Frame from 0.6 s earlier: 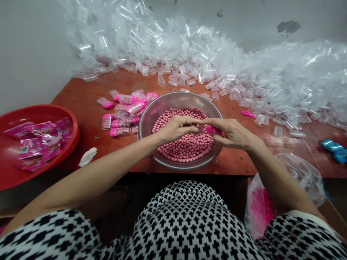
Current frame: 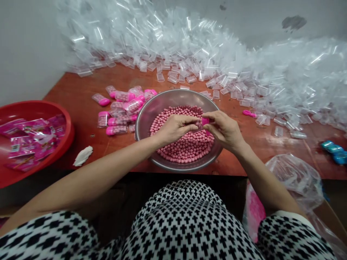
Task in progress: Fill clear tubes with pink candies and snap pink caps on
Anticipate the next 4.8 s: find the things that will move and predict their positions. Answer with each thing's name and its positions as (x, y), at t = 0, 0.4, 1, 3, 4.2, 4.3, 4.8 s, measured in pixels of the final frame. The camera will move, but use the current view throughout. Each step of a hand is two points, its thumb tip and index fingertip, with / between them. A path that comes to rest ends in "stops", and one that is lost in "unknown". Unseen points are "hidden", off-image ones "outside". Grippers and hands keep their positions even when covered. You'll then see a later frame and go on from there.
clear plastic tube: (197, 124) (192, 129) (189, 112) hidden hidden hidden hidden
pink flip cap: (205, 123) (200, 128) (203, 115) hidden (144, 89) stops
clear plastic tube: hidden hidden hidden (231, 114) (203, 119) (200, 121) (208, 121)
pink flip cap: (249, 113) (249, 113) (249, 113) (249, 113) (250, 113) (247, 114) (243, 120)
left hand: (199, 128)/(204, 125) (198, 129)/(202, 127) (197, 116)/(197, 111) unknown
right hand: (205, 126)/(202, 118) (201, 131)/(196, 125) (215, 124)/(210, 114) (230, 114)/(229, 114) (247, 111)/(250, 109) (244, 112)/(247, 108) (240, 119)/(243, 114)

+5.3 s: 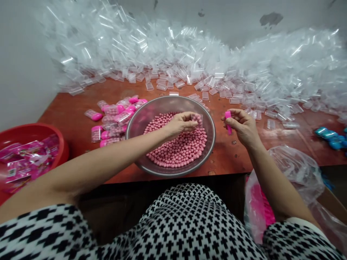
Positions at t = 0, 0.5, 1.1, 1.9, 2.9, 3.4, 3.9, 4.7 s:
clear plastic tube: (197, 119) (196, 125) (186, 131) (191, 123) (190, 125) (183, 131) (175, 115) (178, 123)
pink flip cap: (228, 121) (205, 118) (209, 122) (207, 119) (197, 124) (190, 129) (188, 117) (184, 123)
left hand: (201, 125)/(200, 120) (198, 131)/(198, 127) (188, 134)/(190, 133) (194, 128)/(196, 124) (188, 127)/(193, 124) (187, 130)/(192, 129) (182, 118)/(185, 112) (183, 123)/(188, 122)
right hand: (225, 119)/(227, 113) (201, 124)/(198, 113) (207, 121)/(208, 115) (205, 121)/(205, 110) (195, 128)/(194, 115) (189, 132)/(189, 132) (200, 130)/(196, 117) (183, 116)/(180, 122)

